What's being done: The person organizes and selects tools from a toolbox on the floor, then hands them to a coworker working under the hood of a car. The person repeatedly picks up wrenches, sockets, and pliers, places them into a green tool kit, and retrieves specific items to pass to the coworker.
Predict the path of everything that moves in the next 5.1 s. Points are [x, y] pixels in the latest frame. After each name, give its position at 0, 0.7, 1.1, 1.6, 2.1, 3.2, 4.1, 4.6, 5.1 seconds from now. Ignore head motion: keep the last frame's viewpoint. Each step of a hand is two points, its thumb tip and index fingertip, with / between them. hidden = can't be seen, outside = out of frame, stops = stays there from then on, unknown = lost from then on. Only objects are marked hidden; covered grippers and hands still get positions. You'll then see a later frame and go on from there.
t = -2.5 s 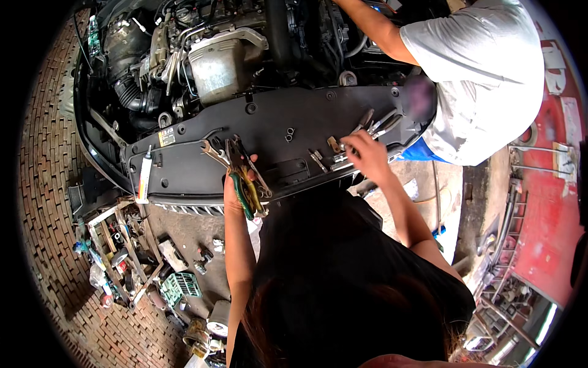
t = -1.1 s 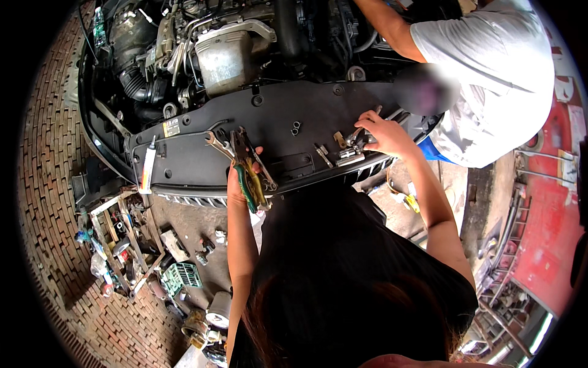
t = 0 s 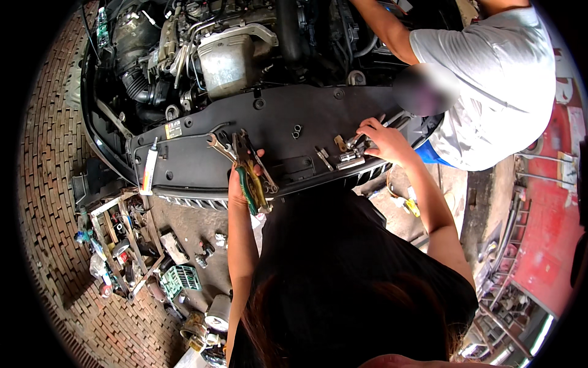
bunch of pliers and wrenches: [248, 173] [246, 172] [244, 170] [237, 170] [238, 172] [232, 229] [284, 307] [365, 304] [371, 301]
black deep socket: hidden [371, 146] [372, 157] [381, 187] [376, 214] [375, 212] [328, 188] [284, 230] [273, 297]
left hand: [243, 160]/[247, 152] [241, 162]/[245, 152] [236, 162]/[243, 149] [230, 154]/[241, 146] [233, 154]/[243, 148] [217, 225]/[221, 207] [277, 314]/[271, 307] [361, 312]/[353, 308] [371, 308]/[362, 305]
right hand: [370, 151]/[362, 132] [379, 124]/[369, 132] [386, 137]/[371, 143] [397, 165]/[384, 177] [391, 197]/[380, 206] [377, 192]/[377, 198] [305, 175]/[312, 179] [263, 234]/[269, 233] [261, 304]/[265, 302]

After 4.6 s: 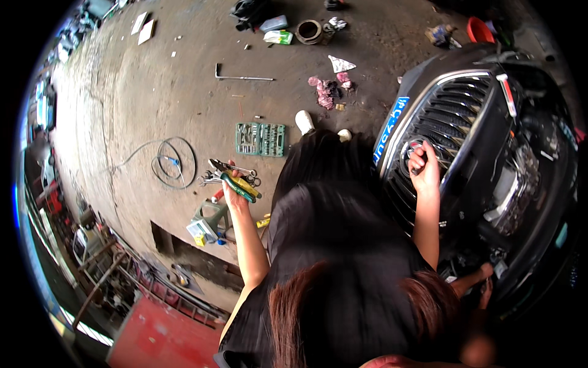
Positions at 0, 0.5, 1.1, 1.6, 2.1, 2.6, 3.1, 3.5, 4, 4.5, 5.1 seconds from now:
bunch of pliers and wrenches: [234, 179] [226, 181] [234, 189] [231, 162] [215, 157] [166, 151] [176, 141] [198, 126] [224, 132] [231, 138] [231, 138]
black deep socket: [419, 164] [360, 100] [271, 31] outside [148, 59] [147, 141] hidden hidden hidden [223, 124] [165, 105]
left hand: [223, 171]/[230, 160] [216, 179]/[221, 166] [223, 191]/[220, 182] [221, 171]/[219, 167] [206, 168]/[203, 161] [167, 160]/[166, 154] [183, 143]/[187, 141] [204, 125]/[206, 124] [225, 133]/[228, 131] [232, 123]/[236, 126] [248, 79]/[250, 75]
right hand: [426, 142]/[423, 148] [353, 73]/[355, 82] [253, 19]/[256, 23] [188, 0]/outside [137, 69]/[141, 65] [148, 149]/[155, 142] [176, 137]/[177, 131] [196, 120]/[195, 118] [222, 128]/[221, 127] [225, 125]/[225, 126] [169, 108]/[169, 106]

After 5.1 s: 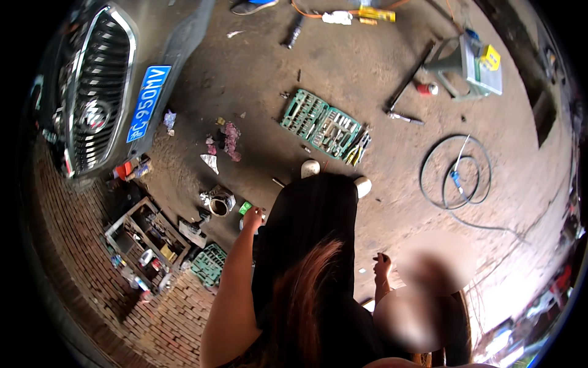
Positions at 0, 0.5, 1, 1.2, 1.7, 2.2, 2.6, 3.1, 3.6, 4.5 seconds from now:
black deep socket: [379, 259] [405, 226] [228, 206] [165, 217] [127, 182] [88, 93] [89, 78] [71, 87] [74, 90] [75, 90]
small metal socket bit: hidden hidden hidden hidden hidden [89, 88] [90, 72] [91, 39] [102, 31] [65, 48]
left hand: [262, 207]/[261, 209] [251, 234]/[251, 233] [207, 231]/[193, 200] [171, 240]/[142, 202] [132, 194]/[115, 167] [89, 93]/[83, 82] [90, 71]/[87, 66] [65, 93]/[76, 81] [68, 95]/[79, 84] [71, 90]/[79, 87]
right hand: [379, 251]/[378, 251] [403, 210]/[400, 207] [221, 182]/[217, 189] [161, 185]/[161, 192] [120, 163]/[126, 173] [88, 83]/[92, 89] [89, 69]/[94, 71] [90, 41]/[93, 37] [100, 33]/[104, 26] [65, 45]/[65, 47]

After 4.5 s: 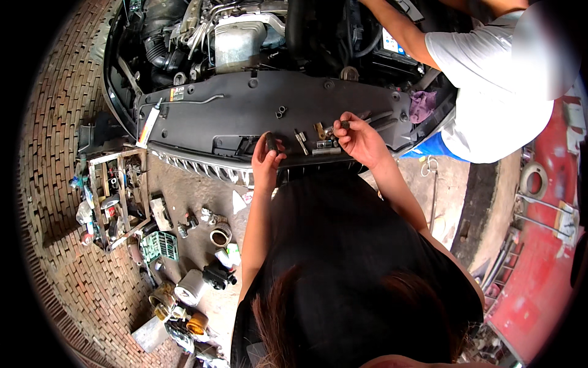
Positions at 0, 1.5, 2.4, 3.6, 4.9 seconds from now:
black deep socket: [271, 144] [276, 143] [288, 142] hidden hidden
small metal socket bit: [345, 125] [327, 128] [332, 137] [323, 137] [316, 144]
left hand: [274, 150]/[269, 133] [282, 150]/[271, 132] [295, 153]/[281, 124] [316, 146]/[315, 132] [312, 147]/[312, 139]
right hand: [350, 123]/[345, 120] [334, 124]/[328, 124] [339, 134]/[335, 134] [330, 134]/[326, 135] [321, 142]/[318, 141]

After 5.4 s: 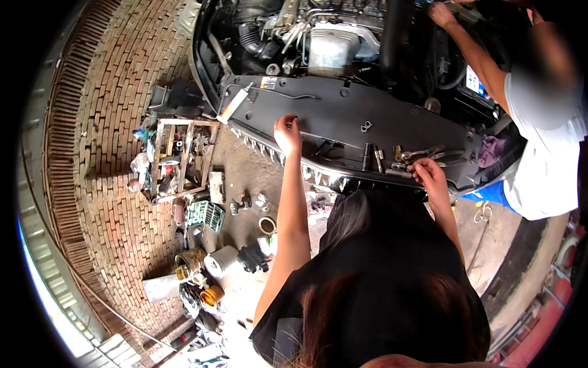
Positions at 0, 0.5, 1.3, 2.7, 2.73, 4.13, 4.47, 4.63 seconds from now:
chrome ratchet wrench: [418, 153] [418, 153] [418, 153] [355, 120] [351, 121] [320, 141] [316, 146] [315, 147]
black-handled pliers: [442, 158] [442, 158] [432, 159] [381, 141] [376, 145] [340, 159] [338, 164] [337, 165]
left hand: [295, 120]/[293, 117] [279, 124]/[276, 121] [325, 139]/[319, 131] [368, 111]/[385, 109] [361, 109]/[378, 112] [320, 131]/[329, 128] [315, 137]/[324, 137] [315, 138]/[323, 138]
right hand: [418, 165]/[415, 166] [427, 164]/[424, 164] [438, 167]/[436, 149] [383, 147]/[384, 124] [382, 147]/[383, 124] [404, 156]/[400, 145] [398, 182]/[395, 169] [397, 180]/[399, 168]

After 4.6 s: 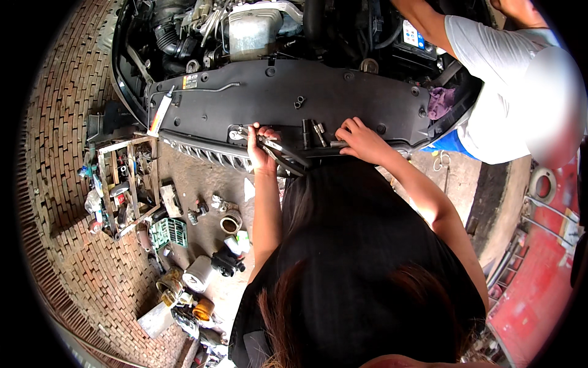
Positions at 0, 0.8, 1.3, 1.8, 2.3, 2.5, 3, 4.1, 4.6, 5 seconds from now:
chrome ratchet wrench: [250, 137] [251, 138] [251, 137] [255, 131] [261, 128] [259, 128] [258, 125] [318, 282] [275, 300] [288, 318]
black-handled pliers: [277, 151] [274, 151] [275, 150] [281, 147] [282, 145] [280, 144] [282, 145] [323, 271] [287, 294] [282, 311]
long silver socket: [339, 144] [336, 145] [373, 126] [383, 112] [384, 105] [384, 103] [386, 107] [379, 96] [315, 241] [276, 314]
left hand: [247, 128]/[255, 126] [245, 128]/[253, 127] [246, 129]/[253, 128] [254, 125]/[264, 123] [260, 124]/[269, 123] [259, 124]/[270, 122] [260, 124]/[270, 118] [312, 290]/[313, 286] [277, 309]/[271, 300] [292, 326]/[283, 323]
right hand: [344, 151]/[343, 138] [336, 151]/[342, 137] [372, 116]/[363, 123] [373, 110]/[378, 120] [377, 101]/[381, 111] [379, 100]/[383, 111] [381, 99]/[383, 110] [361, 84]/[373, 95] [272, 276]/[275, 271] [282, 313]/[285, 306]

